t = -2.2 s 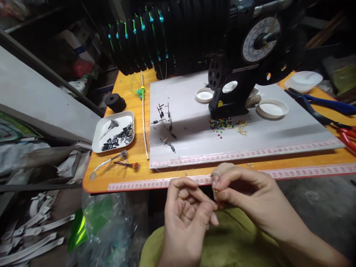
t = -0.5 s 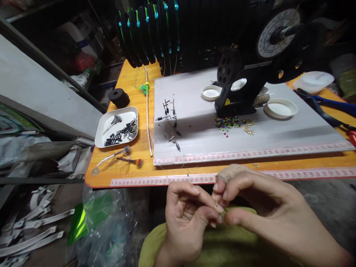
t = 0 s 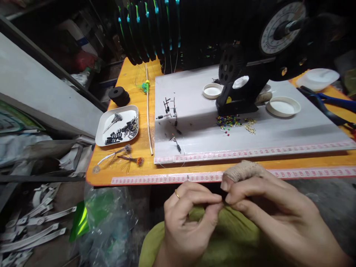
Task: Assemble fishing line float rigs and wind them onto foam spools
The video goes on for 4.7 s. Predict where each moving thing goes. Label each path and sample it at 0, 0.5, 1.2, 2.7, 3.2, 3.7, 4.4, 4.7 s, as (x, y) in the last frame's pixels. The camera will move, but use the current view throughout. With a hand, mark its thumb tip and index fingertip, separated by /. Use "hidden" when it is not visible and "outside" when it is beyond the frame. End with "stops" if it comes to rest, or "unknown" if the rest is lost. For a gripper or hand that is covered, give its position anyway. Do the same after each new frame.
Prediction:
fishing line rig with black sinker: (179, 148) (187, 157) (185, 158) (187, 157) (189, 159) (188, 159) (190, 160) (182, 150)
tiny gold ring connector: (224, 202) (217, 200) (207, 197) (209, 198) (211, 200) (212, 200) (214, 201) (211, 188)
left hand: (217, 204)/(225, 202) (203, 199)/(217, 198) (207, 192)/(193, 187) (205, 206)/(201, 188) (205, 207)/(203, 191) (207, 206)/(206, 191) (208, 211)/(227, 203) (198, 190)/(220, 187)
right hand: (230, 199)/(232, 207) (241, 208)/(245, 216) (220, 195)/(232, 194) (218, 192)/(239, 199) (220, 195)/(242, 202) (219, 195)/(242, 203) (217, 196)/(230, 199) (217, 179)/(216, 181)

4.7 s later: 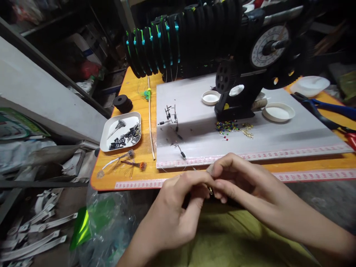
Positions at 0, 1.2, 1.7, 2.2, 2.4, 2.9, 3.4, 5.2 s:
fishing line rig with black sinker: (183, 155) (202, 158) (205, 158) (213, 160) (208, 159) (191, 161) (182, 160) (184, 159)
tiny gold ring connector: (211, 191) hidden hidden hidden hidden hidden hidden (208, 176)
left hand: (199, 193)/(219, 189) (217, 194)/(214, 173) (214, 183)/(219, 187) (236, 189)/(253, 175) (221, 177)/(238, 160) (221, 182)/(226, 183) (207, 179)/(209, 184) (206, 177)/(207, 184)
right hand: (217, 182)/(216, 184) (240, 192)/(248, 192) (247, 188)/(243, 195) (264, 189)/(265, 197) (262, 183)/(265, 187) (239, 178)/(255, 167) (236, 192)/(226, 193) (218, 188)/(218, 197)

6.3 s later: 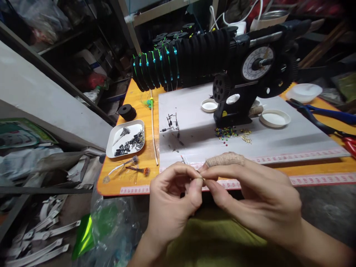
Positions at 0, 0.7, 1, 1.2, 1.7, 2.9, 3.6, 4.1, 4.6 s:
fishing line rig with black sinker: (185, 162) (186, 167) (188, 166) (191, 169) (191, 169) (202, 148) (201, 150) (205, 153) (211, 153)
tiny gold ring connector: (202, 179) (205, 177) (204, 180) (204, 184) (211, 189) hidden hidden hidden hidden
left hand: (203, 178)/(198, 181) (202, 185)/(205, 184) (199, 183)/(203, 184) (198, 185)/(201, 188) (203, 187)/(210, 192) (206, 169)/(215, 165) (203, 164)/(207, 167) stops
right hand: (210, 180)/(205, 176) (214, 179)/(212, 184) (212, 181)/(209, 187) (212, 184)/(208, 190) (212, 185)/(218, 197) (229, 163)/(228, 165) (225, 163)/(223, 164) (231, 162)/(230, 164) (235, 162)/(232, 163)

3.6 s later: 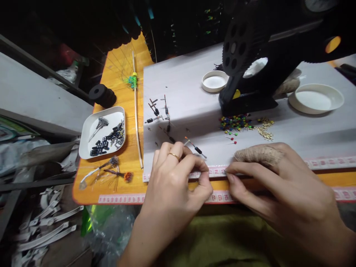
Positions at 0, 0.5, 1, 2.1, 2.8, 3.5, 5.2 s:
fishing line rig with black sinker: (198, 150) (203, 153) (211, 154) (218, 153) (231, 192) (205, 188) (212, 200)
tiny gold ring connector: hidden hidden hidden hidden (286, 258) hidden outside
left hand: (199, 171)/(205, 175) (198, 170)/(204, 176) (198, 170)/(205, 174) (197, 168)/(203, 173) (272, 236)/(298, 242) (247, 231)/(276, 250) (240, 210)/(266, 221)
right hand: (230, 170)/(228, 171) (238, 167)/(237, 173) (245, 167)/(242, 172) (242, 169)/(242, 170) (277, 250)/(273, 245) (258, 253)/(249, 247) unknown

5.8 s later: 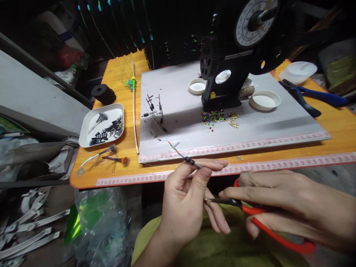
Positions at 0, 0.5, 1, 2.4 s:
fishing line rig with black sinker: (190, 160) (185, 161) (181, 167) (180, 143)
left hand: (207, 165)/(220, 171) (201, 169)/(214, 177) (198, 186)/(211, 193) (116, 74)/(111, 65)

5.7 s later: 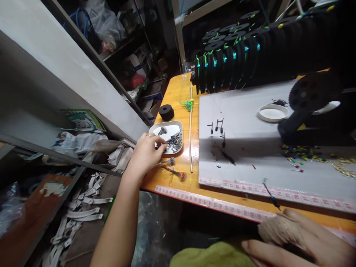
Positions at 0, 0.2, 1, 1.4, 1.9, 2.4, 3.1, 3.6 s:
fishing line rig with black sinker: hidden hidden (255, 184) (247, 186) (245, 189) (245, 188) (291, 201) hidden
small metal swivel: hidden (170, 148) (207, 182) (257, 228) (265, 237) (262, 235) hidden hidden
left hand: (165, 145)/(166, 147) (171, 148)/(174, 150) (200, 174)/(202, 176) (255, 226)/(248, 225) (260, 228)/(247, 221) (260, 236)/(237, 217) unknown

